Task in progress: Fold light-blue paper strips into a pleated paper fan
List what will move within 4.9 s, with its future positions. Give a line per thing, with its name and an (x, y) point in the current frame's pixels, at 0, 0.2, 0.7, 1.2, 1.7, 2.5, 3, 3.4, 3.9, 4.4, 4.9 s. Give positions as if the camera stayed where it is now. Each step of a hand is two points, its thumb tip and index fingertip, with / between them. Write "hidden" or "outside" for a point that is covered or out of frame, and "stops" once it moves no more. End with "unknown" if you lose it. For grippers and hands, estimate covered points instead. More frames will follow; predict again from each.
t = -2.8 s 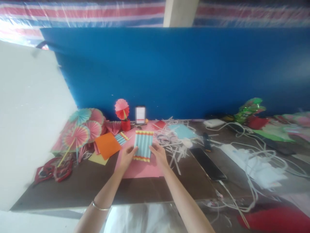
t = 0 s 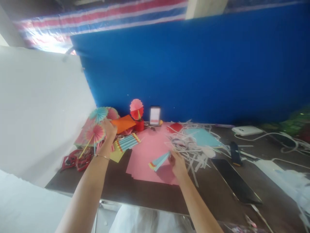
light-blue pleated paper with striped ends: (160, 161) (159, 163) (159, 164) (161, 172) (161, 162) (165, 163) (164, 164) (165, 165) (166, 163) stops
light-blue pleated paper with striped ends: (127, 142) (127, 142) (129, 142) (132, 143) (161, 142) (163, 149) (163, 148) (162, 147) (164, 148) (163, 151) (162, 153)
right hand: (170, 149)/(173, 152) (168, 150)/(171, 151) (168, 150)/(170, 151) (164, 151)/(164, 152) (158, 144)/(161, 145) (166, 144)/(168, 143) (165, 145)/(166, 143) (165, 146)/(167, 143) (168, 144)/(170, 145) (171, 143)/(174, 147) (168, 143)/(171, 147)

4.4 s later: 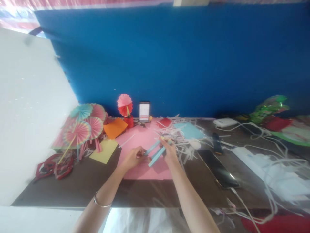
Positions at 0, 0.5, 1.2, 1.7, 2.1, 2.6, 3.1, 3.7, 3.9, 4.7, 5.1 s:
light-blue pleated paper with striped ends: (157, 157) (155, 158) (151, 158) (154, 157) (155, 159) (156, 153) (149, 142) (149, 145) (149, 149) (152, 140) (153, 144)
light-blue pleated paper with striped ends: (153, 147) (152, 150) (143, 144) (149, 144) (150, 145) (150, 146) (144, 139) (140, 138) (144, 139) (147, 142) (149, 144)
left hand: (148, 157)/(142, 157) (151, 157)/(150, 151) (141, 151)/(145, 146) (145, 154)/(150, 152) (149, 155)/(152, 155) (153, 161)/(151, 160) (146, 150)/(146, 152) (143, 147)/(145, 147) (145, 148)/(149, 151) (148, 152)/(150, 156) (149, 154)/(149, 159)
right hand: (160, 139)/(164, 142) (158, 139)/(160, 142) (153, 140)/(155, 142) (164, 137)/(161, 137) (162, 138)/(160, 138) (162, 139)/(160, 136) (148, 144)/(152, 140) (150, 143)/(151, 141) (150, 144)/(151, 143) (151, 144)/(154, 142) (157, 140)/(159, 139)

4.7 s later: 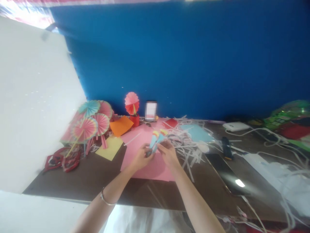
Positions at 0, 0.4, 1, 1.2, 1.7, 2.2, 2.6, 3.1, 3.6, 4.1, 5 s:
light-blue pleated paper with striped ends: (159, 140) (160, 145) (163, 146) (167, 154) (156, 162) (156, 162) (157, 160) (158, 159) (159, 160) (158, 137) (153, 131)
light-blue pleated paper with striped ends: (153, 142) (155, 144) (157, 145) (151, 139) (153, 141) (154, 139) (155, 140) (158, 142) (159, 143) (140, 136) (159, 155)
left hand: (155, 153)/(156, 156) (155, 154)/(155, 160) (154, 154)/(155, 159) (151, 150)/(154, 153) (151, 153)/(154, 149) (152, 150)/(155, 148) (150, 153)/(157, 149) (153, 156)/(159, 152) (155, 156)/(158, 153) (145, 142)/(143, 139) (158, 163)/(159, 160)
right hand: (158, 144)/(161, 142) (164, 141)/(166, 140) (172, 138)/(174, 139) (175, 137)/(173, 138) (158, 145)/(159, 145) (160, 143)/(160, 142) (162, 143)/(163, 142) (162, 141)/(164, 143) (163, 141)/(165, 143) (160, 126)/(162, 127) (166, 147)/(165, 141)

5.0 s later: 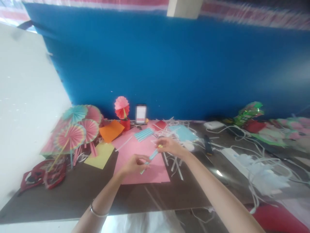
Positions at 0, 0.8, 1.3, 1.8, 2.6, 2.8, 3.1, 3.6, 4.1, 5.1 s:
light-blue pleated paper with striped ends: (151, 158) (156, 157) (153, 158) (148, 154) (148, 153) (147, 154) (148, 153) (149, 152) (149, 152) (146, 160)
thin roll of white tape: (164, 135) (164, 135) (164, 135) (164, 135) (164, 135) (164, 135) (164, 135) (162, 135) (169, 127) (143, 149)
left hand: (151, 166)/(151, 163) (147, 166)/(148, 166) (143, 163)/(143, 161) (134, 154)/(139, 154) (145, 161)/(146, 152) (148, 168)/(145, 153) (149, 169)/(146, 153) (148, 168)/(147, 152) (144, 162)/(146, 149) (137, 150)/(139, 149)
right hand: (157, 150)/(156, 144) (165, 149)/(164, 150) (162, 152)/(163, 153) (157, 152)/(157, 153) (156, 158)/(147, 154) (157, 159)/(147, 154) (160, 155)/(151, 151) (162, 133)/(162, 136) (175, 125)/(174, 125) (150, 148)/(149, 145)

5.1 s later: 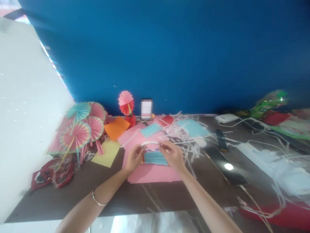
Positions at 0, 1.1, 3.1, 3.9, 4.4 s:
light-blue pleated paper with striped ends: (155, 158) (155, 158) (151, 143) (154, 148) (157, 152)
thin roll of white tape: (151, 147) (149, 144) (167, 134) (166, 133) (164, 133)
left hand: (145, 148)/(146, 147) (146, 148)/(145, 148) (147, 151)/(140, 153) (151, 162)/(146, 160) (156, 171)/(154, 167)
right hand: (159, 146)/(158, 143) (160, 144)/(160, 136) (152, 140)/(155, 138) (158, 137)/(158, 138) (157, 140)/(158, 143)

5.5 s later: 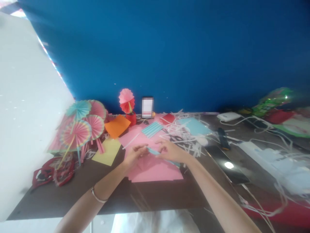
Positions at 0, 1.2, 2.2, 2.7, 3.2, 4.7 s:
light-blue pleated paper with striped ends: (156, 153) (156, 144) (149, 146) stops
thin roll of white tape: (163, 146) (169, 180) (159, 156) (158, 153) (158, 151) hidden
left hand: (146, 147)/(147, 145) (141, 143)/(142, 142) (143, 145)/(140, 143) (142, 143)/(142, 140) (142, 143)/(142, 142) (143, 145)/(143, 143)
right hand: (156, 156)/(158, 156) (166, 178)/(178, 188) (147, 148)/(151, 153) (147, 144)/(151, 149) (147, 146)/(149, 150) (150, 144)/(150, 146)

